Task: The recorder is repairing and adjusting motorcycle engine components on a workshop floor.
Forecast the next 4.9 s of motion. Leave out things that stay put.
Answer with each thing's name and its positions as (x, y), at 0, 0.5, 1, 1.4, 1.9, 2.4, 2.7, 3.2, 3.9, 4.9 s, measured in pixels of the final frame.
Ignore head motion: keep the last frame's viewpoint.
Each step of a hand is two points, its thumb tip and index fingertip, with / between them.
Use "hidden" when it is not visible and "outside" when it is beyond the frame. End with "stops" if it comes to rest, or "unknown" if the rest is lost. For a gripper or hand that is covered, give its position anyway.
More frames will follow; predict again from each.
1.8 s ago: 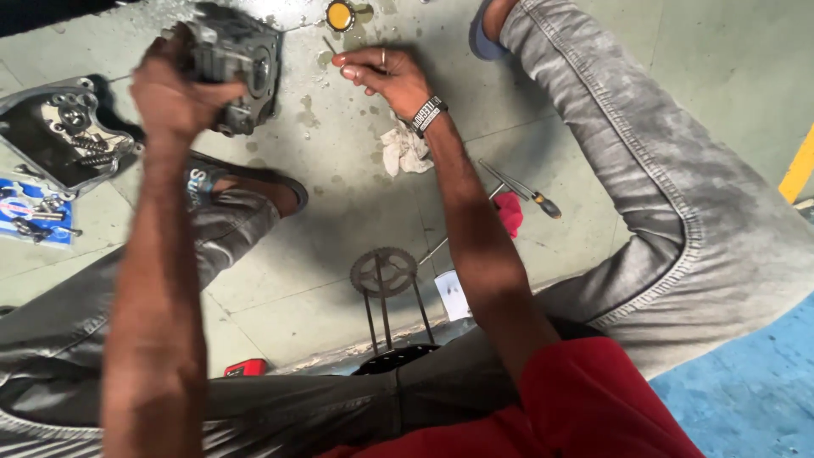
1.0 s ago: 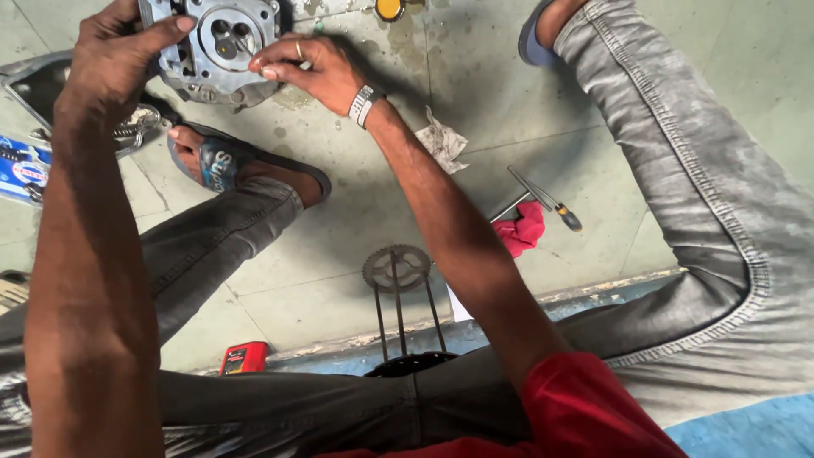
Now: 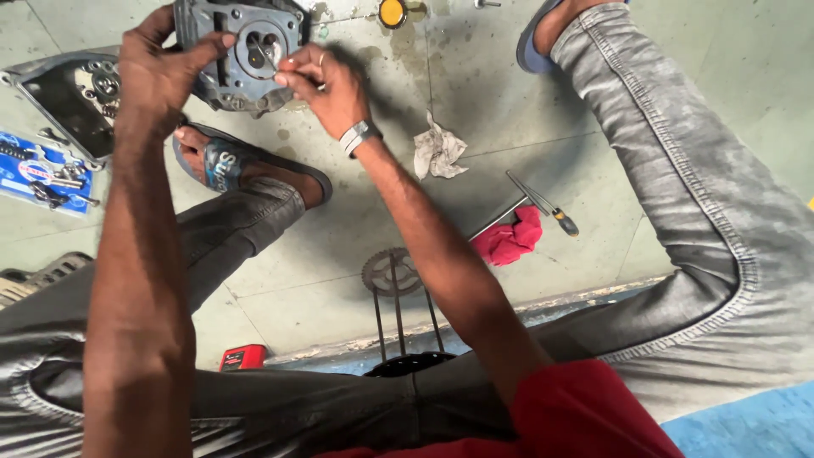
grey metal cylinder head: (246, 53) (252, 53) (266, 51) (274, 65) (273, 64) (279, 64) (280, 58) (280, 64) stops
left hand: (225, 47)/(211, 23) (239, 46)/(213, 20) (271, 64)/(219, 16) (292, 79)/outside (283, 80)/(236, 2) (291, 73)/(243, 3) (299, 72)/(240, 5) (294, 76)/(240, 11) (290, 74)/(239, 12) (300, 74)/(224, 4)
right hand: (278, 76)/(285, 67) (288, 75)/(294, 66) (289, 55)/(294, 47) (299, 104)/(304, 71) (311, 104)/(312, 70) (316, 104)/(317, 72) (303, 98)/(304, 76) (315, 101)/(317, 78) (310, 98)/(311, 63) (311, 75)/(310, 67)

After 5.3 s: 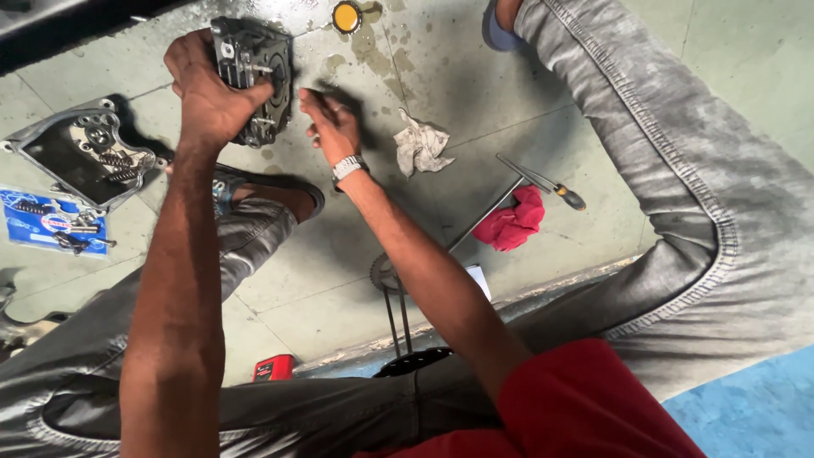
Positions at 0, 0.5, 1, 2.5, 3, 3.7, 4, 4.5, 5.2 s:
grey metal cylinder head: (252, 79) (257, 81) (239, 82) (240, 81) (252, 100) (255, 93) (253, 91) (251, 86) (247, 86)
left hand: (270, 89)/(207, 37) (272, 90)/(203, 35) (257, 89)/(188, 31) (260, 85)/(183, 20) (265, 100)/(188, 37) (272, 98)/(200, 35) (274, 96)/(199, 31) stops
right hand: (303, 96)/(305, 93) (306, 105)/(315, 91) (321, 103)/(320, 76) (351, 44)/(343, 17) (355, 64)/(351, 35) (372, 53)/(361, 32) (372, 55)/(357, 23) stops

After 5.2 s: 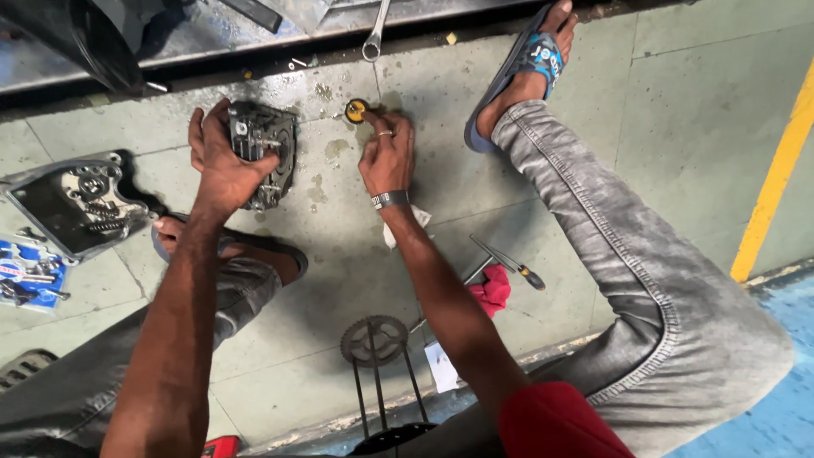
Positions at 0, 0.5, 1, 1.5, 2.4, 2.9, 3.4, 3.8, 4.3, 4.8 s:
grey metal cylinder head: (262, 153) (266, 157) (262, 154) (262, 158) (263, 154) (263, 157) (264, 155) (264, 154) (256, 153) (238, 145)
steel engine valve: hidden hidden hidden hidden hidden hidden (359, 105) (373, 129) (349, 141) (280, 144)
left hand: (277, 161)/(225, 104) (278, 163)/(228, 106) (275, 164)/(227, 109) (275, 164)/(227, 110) (279, 163)/(230, 108) (281, 161)/(231, 110) (281, 163)/(231, 112) (280, 163)/(231, 111) (269, 161)/(215, 110) (229, 148)/(178, 113)
right hand: (374, 145)/(364, 114) (372, 147)/(362, 112) (312, 182)/(291, 144) (295, 177)/(286, 148) (354, 118)/(358, 104) (354, 120)/(358, 112) (363, 115)/(360, 107) (371, 132)/(369, 113) (342, 140)/(337, 115) (290, 161)/(288, 138)

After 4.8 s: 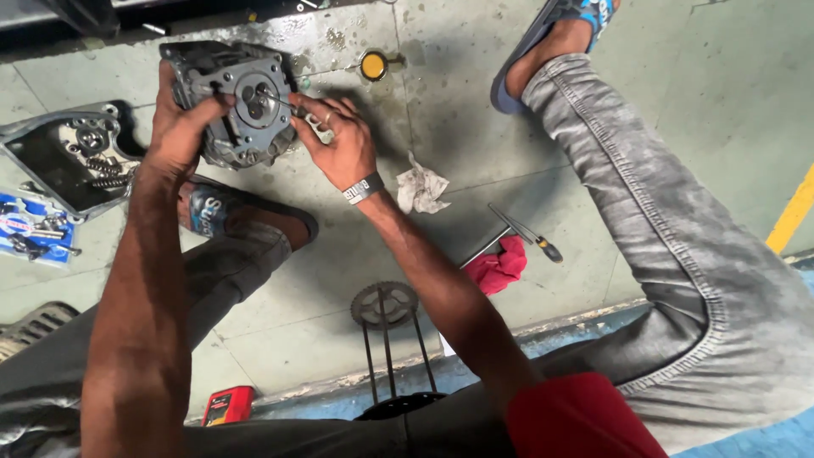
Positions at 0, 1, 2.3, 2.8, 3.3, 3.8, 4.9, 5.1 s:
grey metal cylinder head: (237, 102) (211, 107) (260, 97) (253, 91) (262, 99) (265, 99) (258, 101) (258, 98)
steel engine valve: (282, 102) (247, 108) (313, 85) hidden hidden hidden hidden hidden
left hand: (226, 106)/(168, 63) (187, 108)/(185, 86) (274, 98)/(198, 51) (272, 98)/(208, 57) (280, 99)/(225, 61) (281, 101)/(214, 49) (275, 99)/(209, 59) (276, 99)/(219, 57)
right hand: (293, 121)/(291, 95) (253, 128)/(255, 105) (315, 130)/(328, 85) (321, 128)/(330, 73) (317, 128)/(333, 78) (320, 134)/(321, 83) (314, 130)/(303, 81) (312, 129)/(306, 81)

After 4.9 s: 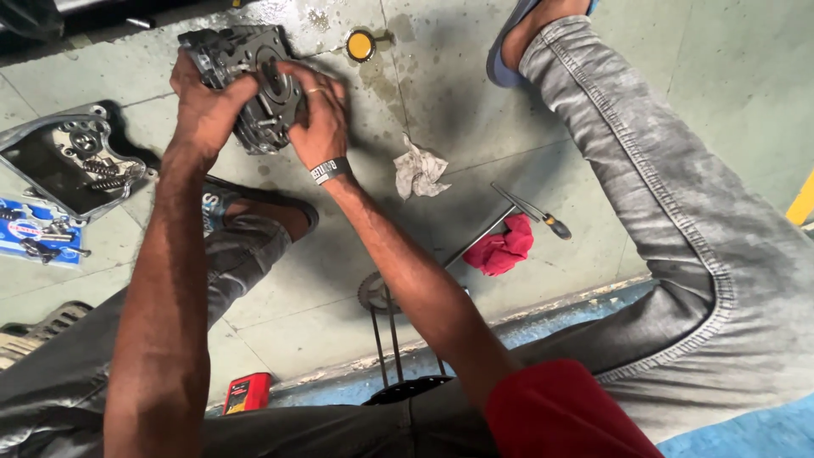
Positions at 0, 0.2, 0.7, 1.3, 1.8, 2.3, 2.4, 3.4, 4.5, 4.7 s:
grey metal cylinder head: (248, 87) (249, 83) (253, 87) (268, 52) (274, 49) (265, 80) stops
small round cap with yellow inside: (360, 46) (360, 46) (360, 46) (360, 46) (360, 46) (360, 46) (360, 46) (359, 43) outside outside
crumpled white rag: (420, 170) (420, 170) (406, 168) (388, 153) (380, 138) (351, 136) (343, 139) (338, 290) (348, 224) (303, 159)
left hand: (258, 82)/(188, 44) (260, 82)/(199, 42) (257, 84)/(188, 42) (310, 76)/(215, 19) (331, 81)/(250, 16) (336, 103)/(318, 97) (332, 121)/(325, 107) (315, 308)/(340, 274) (325, 244)/(327, 211) (295, 187)/(287, 150)
right hand: (301, 113)/(284, 60) (299, 112)/(287, 60) (389, 174)/(407, 148) (389, 140)/(398, 129) (374, 109)/(370, 112) (368, 100)/(350, 87) (353, 122)/(342, 108) (360, 65)/(368, 17) outside outside

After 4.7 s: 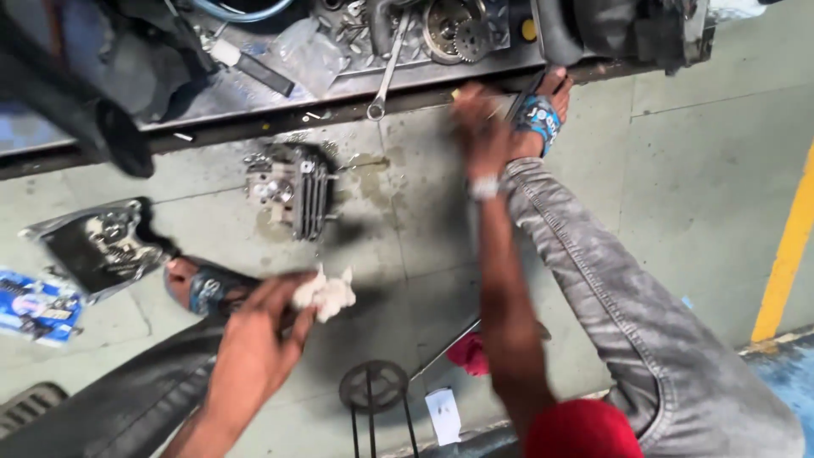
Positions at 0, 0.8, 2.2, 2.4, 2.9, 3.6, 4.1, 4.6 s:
grey metal cylinder head: (290, 191) (290, 191) (290, 191) (290, 191) (297, 193) (288, 182) (241, 262) (190, 313)
crumpled white rag: (326, 294) (361, 224) (394, 177) (395, 156) (370, 177) (356, 205) (406, 160) (308, 260)
left hand: (313, 311)/(309, 279) (287, 319)/(266, 293) (290, 329)/(279, 305) (292, 333)/(284, 307) (342, 227)/(268, 193) (337, 216)/(293, 178) (259, 313)/(219, 264) (192, 385)/(132, 337)
right hand: (471, 107)/(463, 96) (340, 215)/(360, 210) (403, 171)/(413, 171) (392, 168)/(397, 156) (372, 191)/(362, 179) (364, 222)/(354, 200) (394, 174)/(388, 159) (329, 241)/(319, 230)

